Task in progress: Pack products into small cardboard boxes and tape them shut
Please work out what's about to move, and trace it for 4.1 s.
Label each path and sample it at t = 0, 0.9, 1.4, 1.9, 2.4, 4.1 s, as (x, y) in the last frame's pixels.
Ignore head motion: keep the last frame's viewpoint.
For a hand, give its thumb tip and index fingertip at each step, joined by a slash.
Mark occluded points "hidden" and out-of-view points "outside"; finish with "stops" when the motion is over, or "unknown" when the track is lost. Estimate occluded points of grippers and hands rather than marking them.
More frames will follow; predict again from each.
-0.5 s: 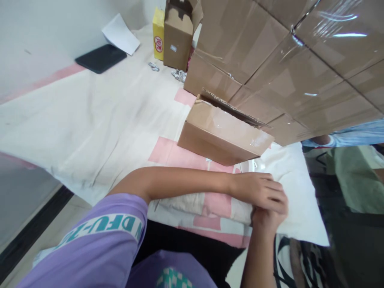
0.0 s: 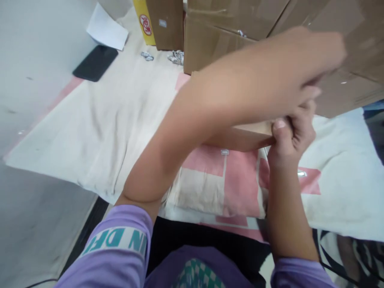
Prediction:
brown cardboard box with white label: (243, 134) (231, 122) (222, 115) (229, 115) (227, 112) (221, 111)
left hand: (292, 86)/(285, 91) (260, 104)/(270, 100) (302, 81)/(284, 80) (255, 103)/(263, 94) (252, 96)/(262, 87) (248, 87)/(251, 82)
right hand: (279, 122)/(272, 109) (279, 123)/(269, 110) (274, 120)/(265, 112) (273, 122)/(265, 111) (270, 121)/(265, 110) unknown

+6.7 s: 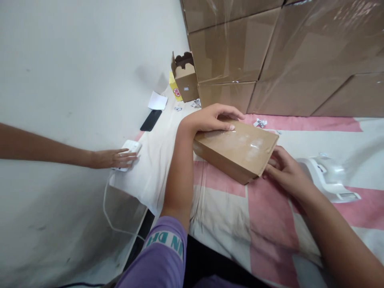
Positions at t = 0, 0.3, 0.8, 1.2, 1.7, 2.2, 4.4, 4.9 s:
brown cardboard box with white label: (237, 150) (237, 149) (236, 149) (236, 150) (234, 150) (235, 149) outside outside
left hand: (233, 130)/(247, 122) (234, 130)/(246, 122) (235, 129)/(246, 121) (234, 130)/(246, 121) (234, 129)/(246, 121) (235, 129)/(245, 120) (222, 123)/(222, 126) (169, 82)/(168, 85)
right hand: (258, 165)/(260, 150) (259, 162)/(259, 150) (263, 160)/(261, 153) (262, 159)/(261, 152) (261, 160)/(261, 153) (255, 172)/(260, 142) unknown

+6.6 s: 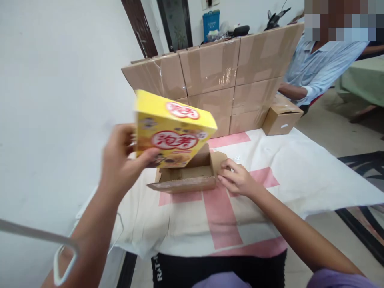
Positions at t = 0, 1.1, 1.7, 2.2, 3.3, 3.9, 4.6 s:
brown cardboard box with pink sticker: (187, 174) (191, 165) (191, 165) (187, 159) (187, 166) (183, 167) (183, 167)
yellow snack box: hidden (188, 168) (189, 167) (187, 159) hidden hidden hidden
right hand: (220, 176)/(219, 178) (219, 174)/(218, 177) (219, 171)/(218, 172) (203, 179)/(202, 167) (210, 167)/(206, 155) (242, 165)/(241, 173) (245, 177)/(254, 188)

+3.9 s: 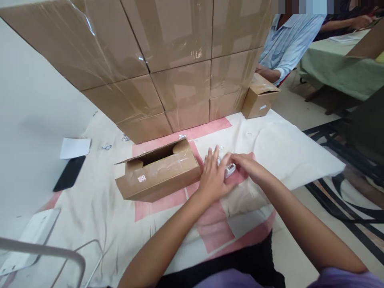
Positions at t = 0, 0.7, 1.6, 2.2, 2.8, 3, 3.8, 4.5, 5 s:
brown cardboard box with pink sticker: (159, 172) (159, 172) (159, 172) (159, 172) (161, 170) (161, 169) (159, 170) (141, 178) (139, 187)
left hand: (236, 184)/(229, 157) (235, 173)/(219, 145) (234, 174)/(232, 170) (193, 204)/(196, 211) (160, 162)/(155, 159) (160, 162)/(154, 147) (116, 150)/(120, 148) (127, 160)/(130, 160) (128, 159)/(129, 160)
right hand: (227, 155)/(226, 164) (231, 169)/(241, 179) (233, 176)/(231, 176) (190, 166)/(189, 142) (177, 155)/(168, 153) (177, 156)/(169, 154) (182, 166)/(173, 145) (163, 185)/(157, 155) (184, 146)/(183, 142)

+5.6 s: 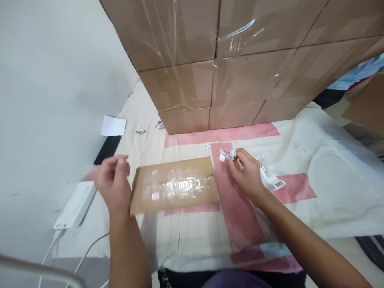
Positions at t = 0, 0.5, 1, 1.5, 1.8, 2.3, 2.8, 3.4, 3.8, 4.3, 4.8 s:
brown cardboard box with pink sticker: (175, 186) (175, 186) (175, 186) (175, 186) (175, 186) (175, 186) (175, 186) (182, 187) stops
bunch of small white labels: (229, 155) (241, 191) (246, 215) (209, 144) (185, 142) (154, 141) stops
single small white label: hidden hidden (229, 220) (170, 223) (168, 223) (164, 224) (227, 259) (223, 201) (221, 200) (219, 198) (218, 197)
left hand: (127, 161)/(130, 160) (167, 207)/(166, 202) (223, 224)/(220, 235) (172, 225)/(171, 227) (167, 214)/(168, 217) (165, 224)/(168, 229) (224, 258)/(224, 258) (178, 211)/(158, 182) (180, 212)/(159, 183) (177, 208)/(160, 184) (174, 200)/(162, 184)
right hand: (229, 158)/(231, 164) (238, 193)/(245, 207) (243, 218)/(244, 226) (209, 144)/(208, 141) (163, 134)/(163, 138) (157, 131)/(147, 134) (239, 265)/(230, 266) (228, 204)/(223, 204) (225, 208)/(217, 206) (219, 221)/(218, 193) (216, 225)/(216, 192)

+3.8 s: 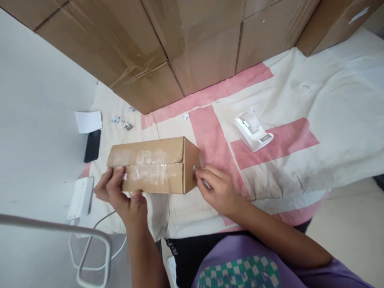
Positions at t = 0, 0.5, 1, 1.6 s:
left hand: (140, 191)/(122, 166) (140, 187)/(124, 167) (139, 180)/(127, 167) (141, 179)/(128, 166)
right hand: (199, 177)/(190, 176) (197, 190)/(191, 164) (196, 194)/(192, 163) (195, 198)/(194, 164)

